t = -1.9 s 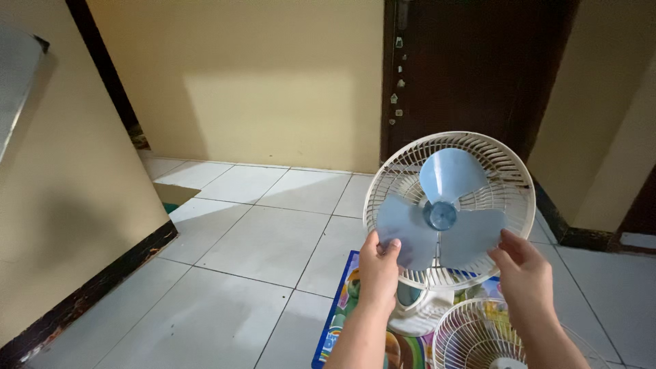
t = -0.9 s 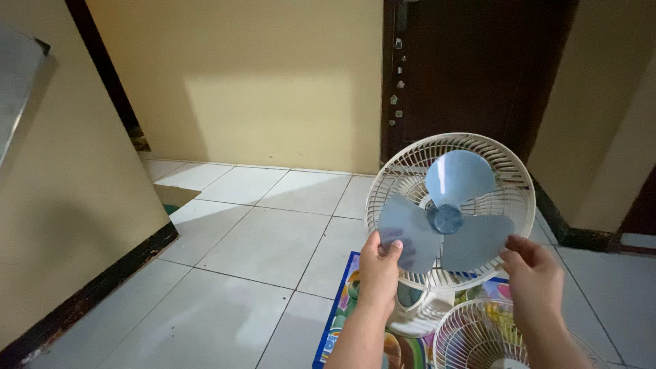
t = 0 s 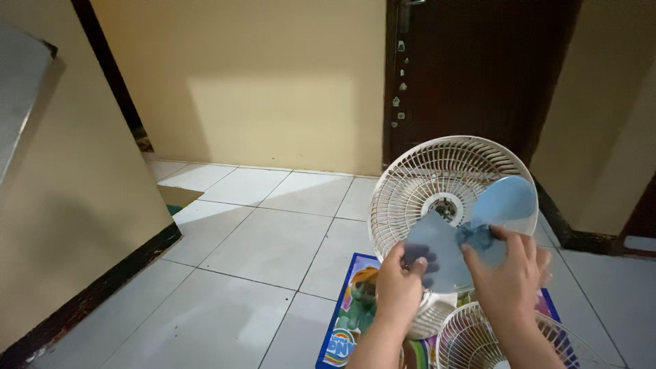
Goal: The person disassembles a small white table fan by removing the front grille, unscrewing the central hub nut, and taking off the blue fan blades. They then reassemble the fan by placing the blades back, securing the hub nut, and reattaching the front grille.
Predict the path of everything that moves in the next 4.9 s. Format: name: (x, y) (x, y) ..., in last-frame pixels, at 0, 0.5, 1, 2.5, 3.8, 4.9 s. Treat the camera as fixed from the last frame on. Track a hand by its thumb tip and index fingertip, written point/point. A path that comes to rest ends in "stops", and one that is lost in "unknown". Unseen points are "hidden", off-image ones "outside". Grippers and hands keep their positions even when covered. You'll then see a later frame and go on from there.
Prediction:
blue three-blade fan propeller: (475, 237) (467, 231) (460, 226) (459, 223) (455, 217) (452, 217)
left hand: (424, 260)/(419, 242) (422, 256)/(416, 242) (415, 250)/(415, 241) (409, 249)/(409, 243) (409, 252)/(412, 243) (418, 255)/(420, 248)
right hand: (465, 251)/(493, 232) (456, 250)/(484, 223) (453, 245)/(479, 220) (453, 241)/(476, 212) (443, 227)/(477, 225) (446, 214)/(469, 238)

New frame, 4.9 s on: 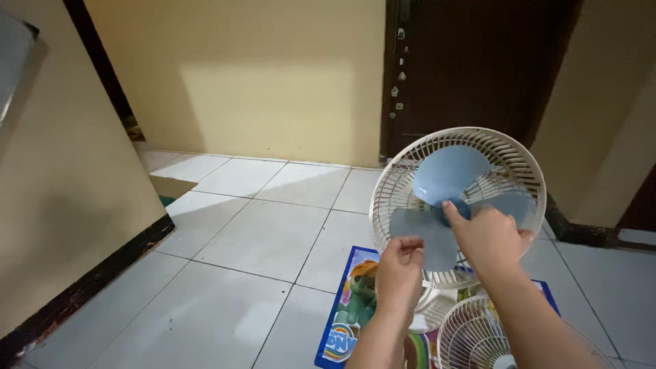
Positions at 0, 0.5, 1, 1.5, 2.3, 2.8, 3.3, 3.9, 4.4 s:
left hand: (419, 251)/(420, 243) (419, 252)/(421, 244) (420, 255)/(420, 247) (424, 256)/(425, 248) (423, 253)/(424, 242) (428, 252)/(428, 244) (425, 254)/(426, 246) (429, 256)/(431, 247) (438, 262)/(441, 255)
right hand: (447, 209)/(470, 233) (450, 212)/(467, 241) (451, 230)/(473, 227) (446, 228)/(468, 201) (445, 223)/(475, 216) (459, 248)/(481, 220) (470, 260)/(488, 239) (473, 262)/(489, 243) (472, 274)/(481, 267)

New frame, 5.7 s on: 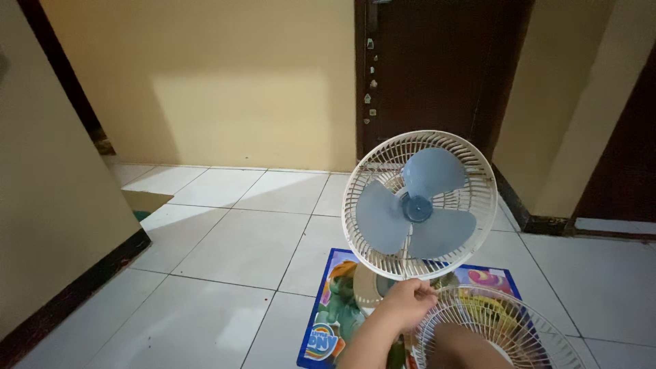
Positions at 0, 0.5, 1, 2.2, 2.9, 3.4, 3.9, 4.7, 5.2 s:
left hand: (435, 300)/(432, 297) (435, 300)/(431, 299) (434, 294)/(432, 291) (418, 246)/(419, 243) (416, 247)/(419, 239) (412, 245)/(419, 234) (412, 247)/(416, 238) stops
right hand: outside/(442, 366) outside/(444, 368) (439, 338)/(444, 325) (432, 266)/(423, 246) (437, 249)/(422, 246) (443, 247)/(428, 244) (444, 243)/(429, 244) stops

